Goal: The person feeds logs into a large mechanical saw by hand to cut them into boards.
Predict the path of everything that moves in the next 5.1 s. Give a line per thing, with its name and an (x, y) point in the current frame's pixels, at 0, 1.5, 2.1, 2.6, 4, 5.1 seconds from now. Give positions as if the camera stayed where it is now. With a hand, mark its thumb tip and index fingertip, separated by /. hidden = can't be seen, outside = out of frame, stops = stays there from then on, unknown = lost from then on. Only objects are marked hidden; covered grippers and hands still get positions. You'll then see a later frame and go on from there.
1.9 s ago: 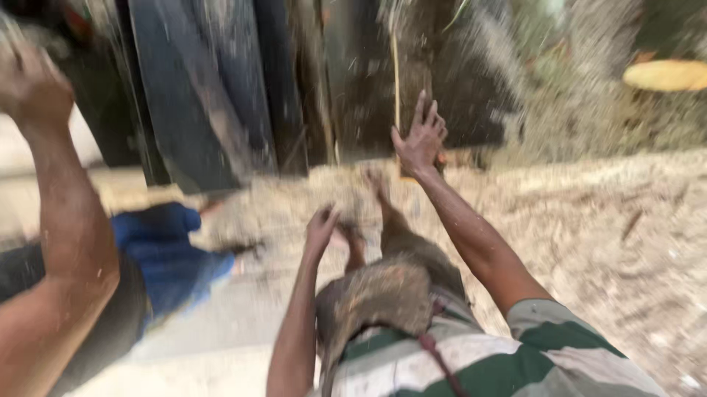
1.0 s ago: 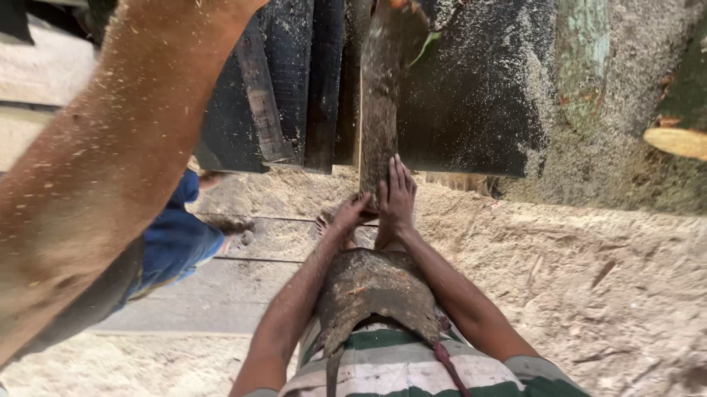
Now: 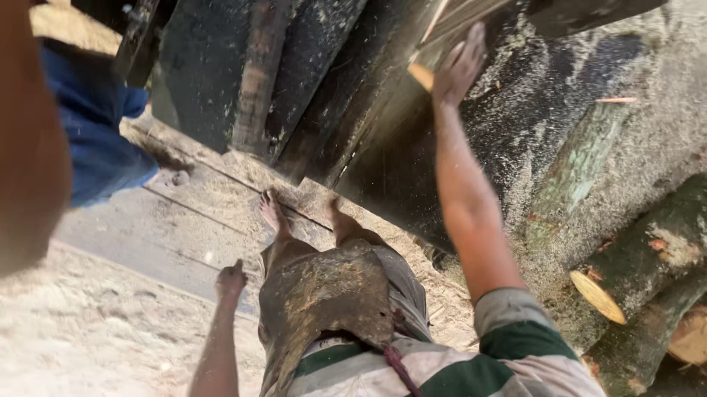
narrow brown bark-covered wood slab: (458, 22) (348, 151) (366, 68) (410, 23) hidden hidden
wood slab with pale green bark: (580, 168) (580, 168) (580, 168) (580, 168) (350, 126) (443, 69)
left hand: (245, 254)/(246, 270) (279, 233)/(290, 232) (318, 174)/(313, 163) (359, 112)/(353, 102) (299, 204)/(306, 202) (176, 266)/(178, 264)
right hand: (465, 34)/(484, 12) (290, 208)/(338, 189) (344, 100)/(374, 83) (607, 329)/(606, 316) (314, 196)/(348, 181) (469, 122)/(497, 116)

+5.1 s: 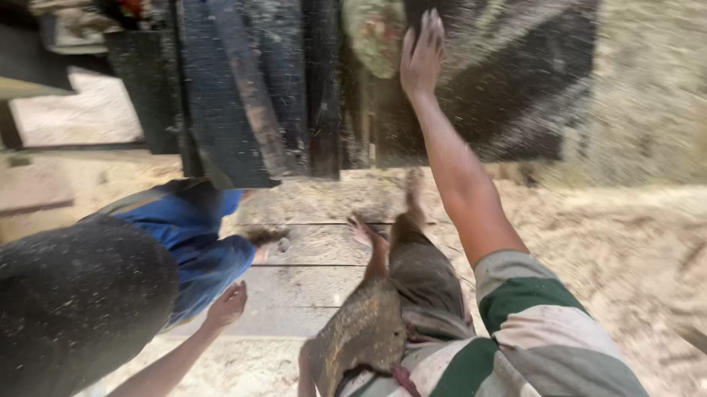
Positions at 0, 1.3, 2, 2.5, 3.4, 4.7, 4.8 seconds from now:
thick mossy log with orange patches: outside outside outside outside (481, 16) (417, 122) (417, 117)
left hand: (290, 309)/(292, 311) (379, 255)/(371, 246) (390, 226)/(379, 218) (391, 216)/(383, 210) (405, 165)/(391, 160) (405, 204)/(394, 196) (411, 207)/(395, 200)
right hand: (410, 35)/(428, 13) outside (575, 10)/(624, 8) outside (458, 110)/(516, 72) (436, 200)/(466, 167) (437, 196)/(467, 164)

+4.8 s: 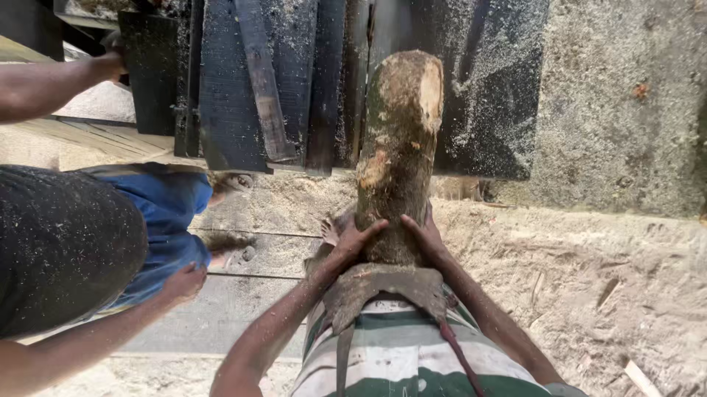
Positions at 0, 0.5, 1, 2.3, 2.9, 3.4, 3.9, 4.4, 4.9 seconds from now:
thick mossy log with orange patches: (399, 154) (395, 141) (414, 118) (423, 35) (424, 39) (430, 38) (446, 3) (378, 28) (357, 146)
left hand: (382, 225)/(366, 219) (384, 214)/(356, 199) (404, 198)/(372, 181) (415, 95)/(398, 119) (441, 88)/(422, 115) (458, 168)/(439, 160) (409, 205)/(407, 200) (365, 234)/(360, 225) (362, 241)/(338, 211)
right hand: (404, 222)/(432, 203) (401, 202)/(430, 181) (418, 188)/(439, 161) (432, 84)/(454, 84) (436, 73)/(468, 72) (436, 52)/(469, 54) (450, 146)/(470, 116) (476, 201)/(512, 197) (384, 178)/(383, 180)

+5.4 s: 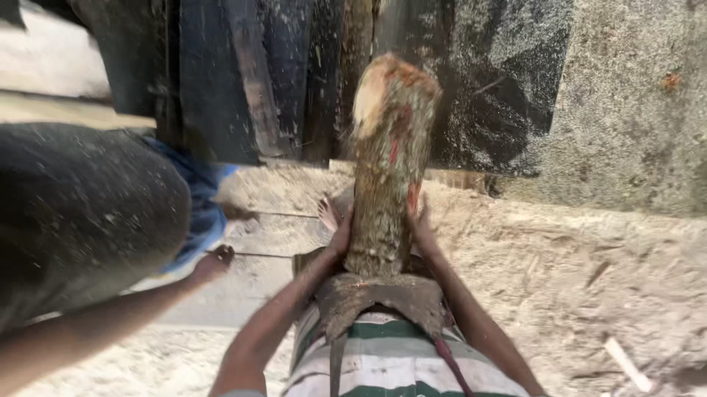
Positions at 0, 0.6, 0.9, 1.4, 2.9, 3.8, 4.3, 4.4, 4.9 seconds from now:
thick mossy log with orange patches: (389, 163) (385, 123) (386, 105) (408, 34) outside (417, 23) (440, 82) stops
black spacer board: (323, 77) (323, 77) (323, 77) (323, 77) (323, 77) (324, 98) (276, 141) (312, 154) (296, 122)
left hand: (359, 206)/(348, 200) (376, 197)/(347, 160) (375, 183)/(342, 144) (390, 93)/(374, 67) (323, 177)/(318, 173) (279, 141)/(250, 145) (305, 248)/(291, 239) (311, 250)/(301, 243) (302, 221)/(286, 232)
right hand: (403, 201)/(433, 183) (384, 179)/(416, 160) (382, 162)/(416, 148) (399, 71)/(429, 61) outside (320, 144)/(347, 103) (305, 159)/(307, 139) (311, 189)/(317, 166) (297, 174)/(303, 142)

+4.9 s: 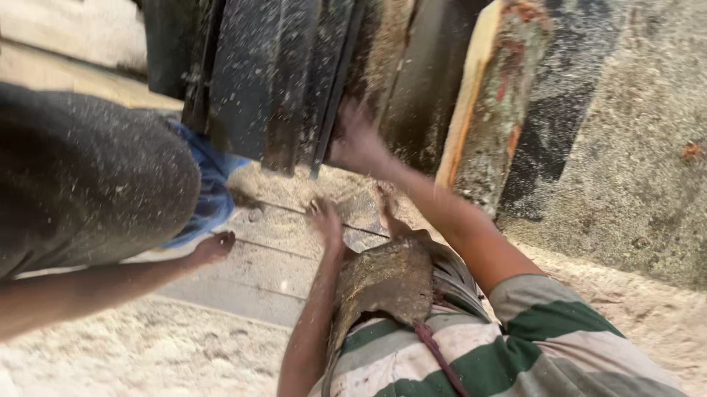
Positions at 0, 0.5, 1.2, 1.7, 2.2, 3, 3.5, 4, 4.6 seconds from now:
thick mossy log with orange patches: (494, 105) (477, 95) (387, 97) (382, 62) (389, 38) (402, 3) outside hidden hidden
black spacer board: (337, 83) (323, 45) stops
left hand: (330, 192)/(313, 201) (365, 193)/(348, 183) (348, 201)/(343, 164) (329, 161)/(346, 134) (346, 137)/(341, 104) (340, 80)/(349, 53) (363, 2)/outside (320, 111)/(319, 92) (231, 97)/(207, 79)
right hand: (332, 141)/(343, 111) (451, 99)/(535, 77) (363, 99)/(432, 83) (359, 56)/(431, 61) (362, 96)/(405, 106) (371, 44)/(412, 65) (406, 145)/(437, 129) (411, 149)/(441, 123) (521, 236)/(530, 224)

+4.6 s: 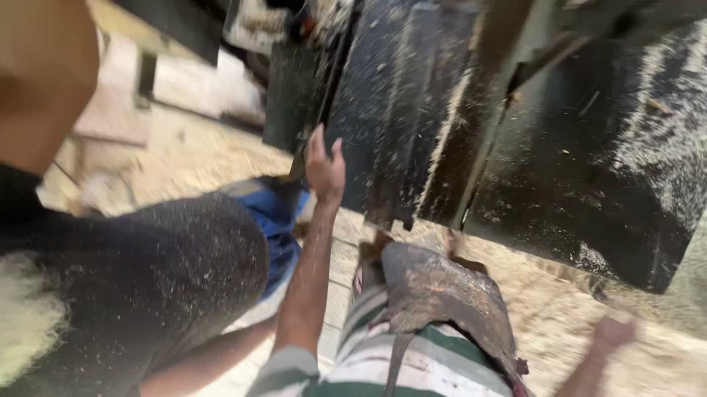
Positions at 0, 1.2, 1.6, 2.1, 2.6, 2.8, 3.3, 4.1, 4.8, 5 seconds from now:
oil brush with wooden handle: outside outside outside outside outside outside (464, 29) (479, 62) (516, 98) (592, 150)
left hand: (341, 138)/(324, 123) (295, 165)/(290, 140) (255, 100)/(258, 99) (271, 71)/(279, 85) (273, 84)/(273, 61) (291, 83)/(290, 63) (330, 93)/(320, 101) (329, 97)/(318, 102) (323, 96)/(313, 102) (322, 98)/(313, 104)
right hand: (620, 307)/(631, 296) (467, 238)/(477, 230) (457, 214)/(462, 203) outside outside outside (436, 71)/(431, 67) (470, 75)/(464, 71) (514, 122)/(515, 130) (568, 154)/(561, 151)

